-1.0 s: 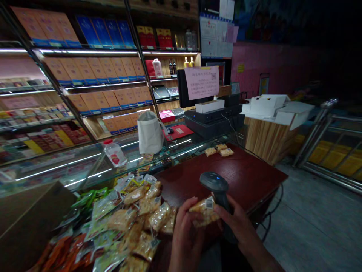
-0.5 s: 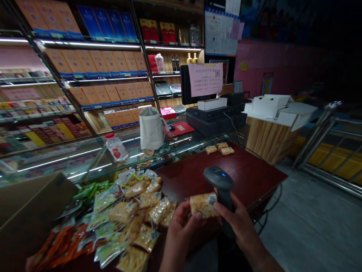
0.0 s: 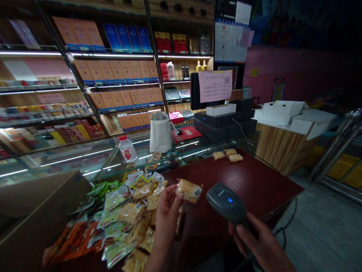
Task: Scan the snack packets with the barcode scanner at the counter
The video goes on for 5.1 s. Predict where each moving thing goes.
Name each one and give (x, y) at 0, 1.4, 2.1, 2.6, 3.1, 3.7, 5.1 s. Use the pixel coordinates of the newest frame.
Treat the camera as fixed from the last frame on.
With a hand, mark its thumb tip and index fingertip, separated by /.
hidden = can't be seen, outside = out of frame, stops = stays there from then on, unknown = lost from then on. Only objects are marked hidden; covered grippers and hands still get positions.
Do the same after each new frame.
handheld barcode scanner: (231, 210) (240, 199) (260, 182) (262, 187) (242, 196) (233, 206) (236, 202)
clear-wrapped yellow snack packet: (189, 190) (204, 176) (221, 158) (223, 161) stops
clear-wrapped yellow snack packet: hidden hidden hidden hidden (162, 186) (152, 181) (194, 189)
left hand: (182, 193)/(177, 188) (198, 177)/(192, 173) (218, 157)/(218, 158) (223, 162)/(222, 166) (160, 190)/(164, 185) (152, 190)/(152, 179) (186, 193)/(182, 183)
right hand: (235, 221)/(231, 229) (246, 207)/(242, 219) (265, 186)/(253, 192) (266, 191)/(253, 195) (245, 204)/(236, 206) (236, 214)/(230, 223) (240, 211)/(233, 219)

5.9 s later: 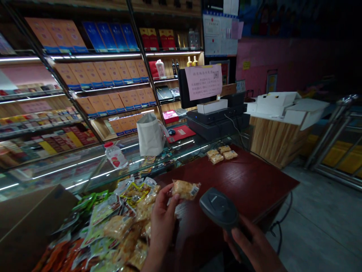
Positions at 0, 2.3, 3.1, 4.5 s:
handheld barcode scanner: (222, 213) (221, 207) (220, 212) (212, 225)
clear-wrapped yellow snack packet: (186, 190) (212, 152) stops
clear-wrapped yellow snack packet: hidden (117, 235) (173, 219) (171, 203)
left hand: (178, 194)/(174, 186) (113, 244)/(128, 222) (178, 235)/(168, 219) (162, 213)/(159, 200)
right hand: (230, 224)/(226, 236) (225, 214)/(216, 218) (224, 222)/(217, 227) (219, 238)/(213, 248)

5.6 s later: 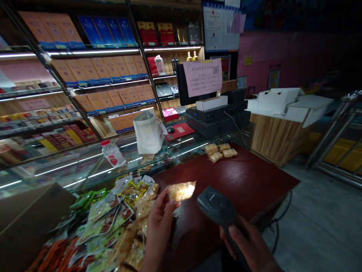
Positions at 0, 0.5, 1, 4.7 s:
handheld barcode scanner: (220, 212) (222, 204) (230, 194) hidden
clear-wrapped yellow snack packet: (182, 191) (185, 188) (191, 180) (215, 154)
left hand: (172, 200)/(167, 189) (178, 194)/(173, 185) (188, 181)/(186, 178) outside/(115, 264)
right hand: (227, 222)/(222, 236) (228, 215)/(223, 225) (235, 200)/(227, 212) unknown

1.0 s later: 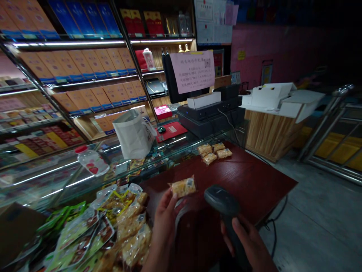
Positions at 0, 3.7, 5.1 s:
handheld barcode scanner: (225, 208) hidden (209, 203)
clear-wrapped yellow snack packet: (183, 187) (209, 156) (209, 156)
clear-wrapped yellow snack packet: hidden outside (151, 229)
left hand: (177, 193)/(176, 188) outside (156, 230)/(147, 216)

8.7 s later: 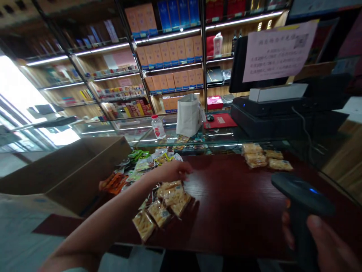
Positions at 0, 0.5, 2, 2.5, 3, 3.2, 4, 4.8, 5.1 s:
handheld barcode scanner: (297, 200) (262, 196) (240, 170) (239, 171) (242, 169) (256, 158) (310, 139) (342, 136) (332, 138)
clear-wrapped yellow snack packet: (173, 195) (177, 192) (208, 165) (208, 165) (210, 166) (216, 167) (274, 153) (278, 151) (279, 154)
left hand: (192, 183)/(194, 176) (174, 200)/(173, 190) (204, 166)/(198, 160) (203, 166)/(199, 159) (207, 166)/(201, 159) (211, 167)/(204, 160) (268, 153)/(259, 148) (273, 154)/(270, 157) (278, 159)/(275, 159)

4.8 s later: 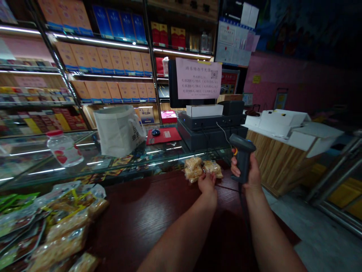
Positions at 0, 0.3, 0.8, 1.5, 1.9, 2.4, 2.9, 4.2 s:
handheld barcode scanner: (242, 151) (238, 153) (226, 163) (206, 173) (194, 181) (186, 189) (185, 192) (209, 172)
clear-wrapped yellow snack packet: (85, 264) (85, 264) outside (143, 209) (143, 197) (142, 194) (143, 194) (175, 177)
left hand: (209, 170)/(207, 174) (211, 175)/(209, 176) outside (150, 218)/(145, 205) (142, 200)/(138, 194) (140, 200)/(138, 192) (141, 200)/(138, 191) (175, 217)/(170, 198)
right hand: (252, 152)/(234, 152) (248, 153)/(231, 154) (233, 161)/(219, 163) (212, 171)/(202, 177) (200, 181)/(195, 192) (192, 191)/(190, 201) (191, 196)/(190, 205) (213, 171)/(207, 180)

